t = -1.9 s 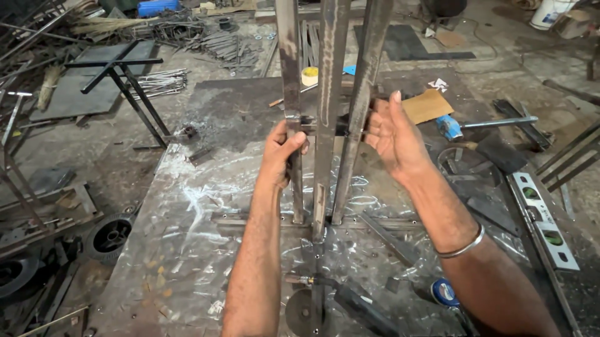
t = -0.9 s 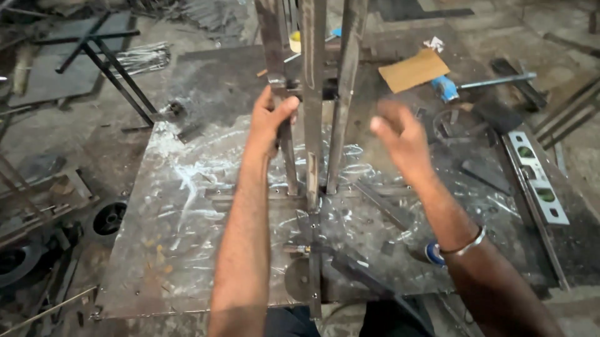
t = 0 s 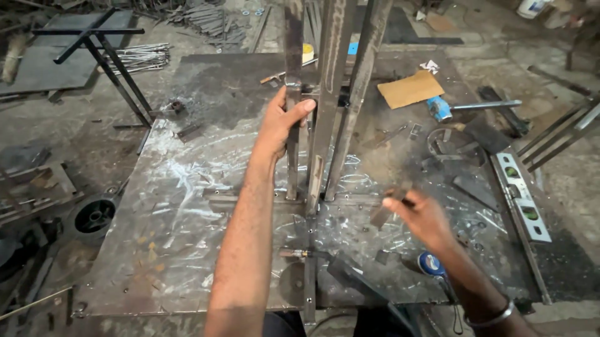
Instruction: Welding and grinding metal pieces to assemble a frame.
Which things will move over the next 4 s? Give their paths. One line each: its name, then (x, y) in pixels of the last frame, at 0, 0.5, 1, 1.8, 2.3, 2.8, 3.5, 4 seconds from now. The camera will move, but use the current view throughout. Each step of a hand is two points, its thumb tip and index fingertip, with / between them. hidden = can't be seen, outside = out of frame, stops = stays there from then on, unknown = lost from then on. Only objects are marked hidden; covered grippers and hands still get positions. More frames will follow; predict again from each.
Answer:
short rusty flat steel bar: (386, 208) (385, 254) (385, 199) (397, 202) (395, 198) (375, 129) (376, 136) (375, 147)
right hand: (386, 201)/(387, 195) (410, 250)/(402, 258) (399, 222)/(412, 204) (417, 157)/(419, 148) (402, 148)/(406, 138) (402, 140)/(405, 134) (414, 150)/(413, 136) (410, 161)/(408, 140)

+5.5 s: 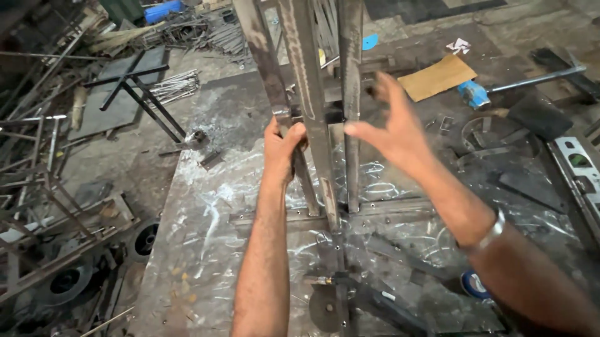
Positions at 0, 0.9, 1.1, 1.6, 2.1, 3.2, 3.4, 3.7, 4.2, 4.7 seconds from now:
short rusty flat steel bar: (408, 257) (408, 257) (408, 257) (408, 257) (408, 257) (386, 245) (377, 225) (310, 168) (313, 153) (310, 144)
left hand: (301, 125)/(300, 116) (295, 121)/(298, 119) (297, 120)/(299, 117) (303, 121)/(300, 104) (299, 117)/(300, 111) (288, 113)/(304, 106) (274, 106)/(302, 106) (264, 104)/(304, 101) stops
right hand: (350, 133)/(383, 82) (371, 78)/(354, 72) (364, 76)/(347, 78) (340, 116)/(339, 94) (342, 119)/(338, 103) (396, 257)/(402, 254) (377, 252)/(374, 258) (307, 198)/(314, 187) (299, 182)/(309, 172) (300, 170)/(301, 166)

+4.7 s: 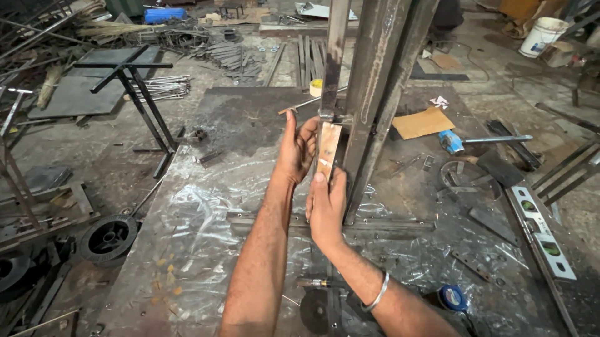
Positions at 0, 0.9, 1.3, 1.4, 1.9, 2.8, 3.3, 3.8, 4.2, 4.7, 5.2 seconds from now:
short rusty flat steel bar: (327, 154) (361, 252) (400, 263) (401, 260) (387, 281) stops
blue and white tape measure: (452, 298) (452, 298) (452, 298) (452, 298) (430, 299) (386, 302) (382, 252) (361, 210) (360, 188) (353, 184) (352, 181)
left hand: (288, 113)/(328, 118) (331, 133)/(331, 128) (322, 125)/(323, 123) (321, 125)/(323, 125) (302, 194)/(294, 184) (345, 253)/(344, 255) (343, 191)/(335, 155) (279, 265)/(270, 254) (280, 292)/(273, 280) stops
right hand: (321, 174)/(320, 172) (369, 272)/(369, 257) (407, 279)/(417, 272) (404, 279)/(415, 270) (435, 313)/(444, 294) (382, 308)/(382, 287) (386, 235)/(376, 238) (367, 188)/(358, 190) (366, 171)/(364, 175) (357, 166)/(357, 175) (356, 163)/(356, 173)

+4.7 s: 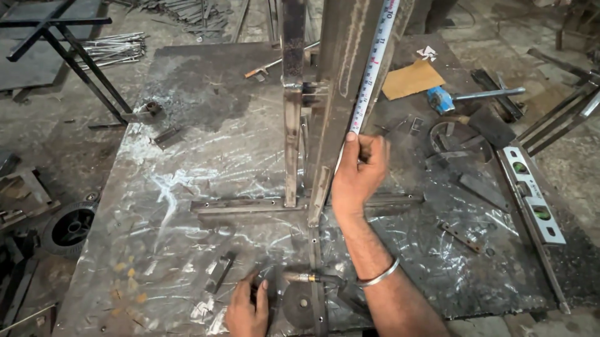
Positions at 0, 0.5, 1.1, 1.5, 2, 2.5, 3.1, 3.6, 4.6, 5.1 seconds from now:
short rusty flat steel bar: (381, 260) (381, 260) (381, 260) (381, 260) (381, 260) (381, 260) (381, 260) (381, 260) (390, 257) (395, 271)
blue and white tape measure: (347, 157) (345, 154) (344, 271) (309, 278) (301, 217) (301, 214) (292, 174) (293, 169) (293, 162) (295, 161)
left hand: (264, 282)/(255, 271) (264, 279)/(256, 268) (287, 281)/(285, 269) (305, 251)/(313, 244) (296, 179)/(311, 171) (298, 171)/(315, 170) (293, 154)/(300, 167) (297, 152)/(295, 161) (297, 147)/(298, 149) (298, 145)/(300, 153)
right hand: (353, 135)/(352, 146) (351, 131)/(351, 144) (347, 249)/(346, 248) (311, 252)/(310, 251) (304, 185)/(299, 191) (307, 192)/(307, 188) (342, 295)/(344, 280) (359, 306)/(363, 293) (407, 281)/(407, 284) (391, 262)/(408, 257)

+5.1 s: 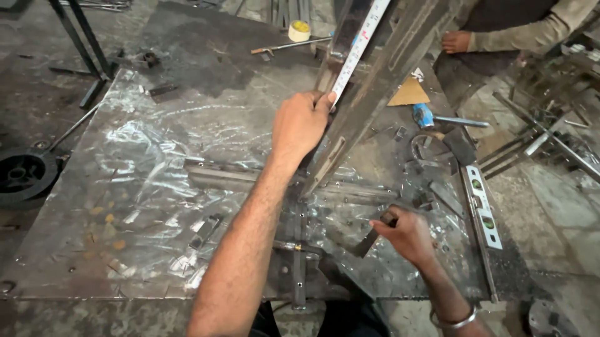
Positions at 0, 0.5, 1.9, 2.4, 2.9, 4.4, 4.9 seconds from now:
short rusty flat steel bar: (373, 236) (366, 205) (371, 134) (373, 126) (363, 143) (372, 134) (365, 148)
right hand: (373, 224)/(388, 223) (365, 228)/(371, 231) (365, 145)/(369, 133) (364, 142)/(369, 128) (361, 158)/(365, 145) (371, 147)/(374, 133) (369, 166)/(371, 154)

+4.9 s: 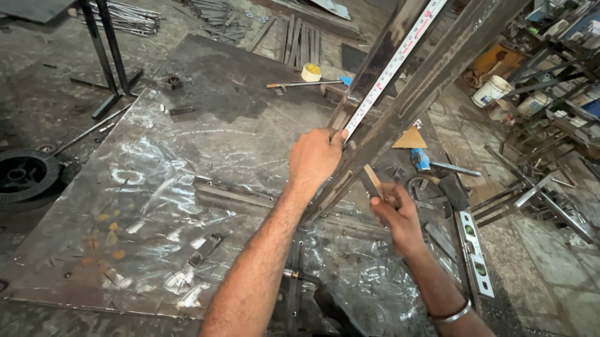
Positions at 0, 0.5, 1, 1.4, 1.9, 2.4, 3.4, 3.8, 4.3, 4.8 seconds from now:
short rusty flat steel bar: (373, 184) (386, 165) (379, 177) (382, 226) (382, 268) (396, 278) (396, 278) hidden hidden hidden
blue and white tape measure: (336, 145) (335, 145) (337, 146) (335, 147) (254, 202) (225, 220) (179, 248) stops
black MIG welding torch: (327, 301) (327, 301) (327, 301) (327, 301) (327, 301) (330, 301) (421, 307) (392, 256) (360, 246) (369, 265)
left hand: (345, 132)/(339, 138) (345, 131)/(338, 137) (347, 132)/(340, 139) (347, 134)/(339, 142) (267, 168)/(269, 187) (208, 232)/(193, 225) (369, 220)/(361, 206) (397, 267)/(391, 248) (333, 139)/(314, 118) (356, 119)/(354, 110)
right hand: (373, 202)/(375, 191) (378, 183)/(383, 170) (375, 193)/(380, 182) (386, 252)/(392, 247) (382, 292)/(390, 284) (340, 336)/(356, 302) outside (393, 284)/(388, 269) (358, 273)/(363, 252) (375, 293)/(374, 270)

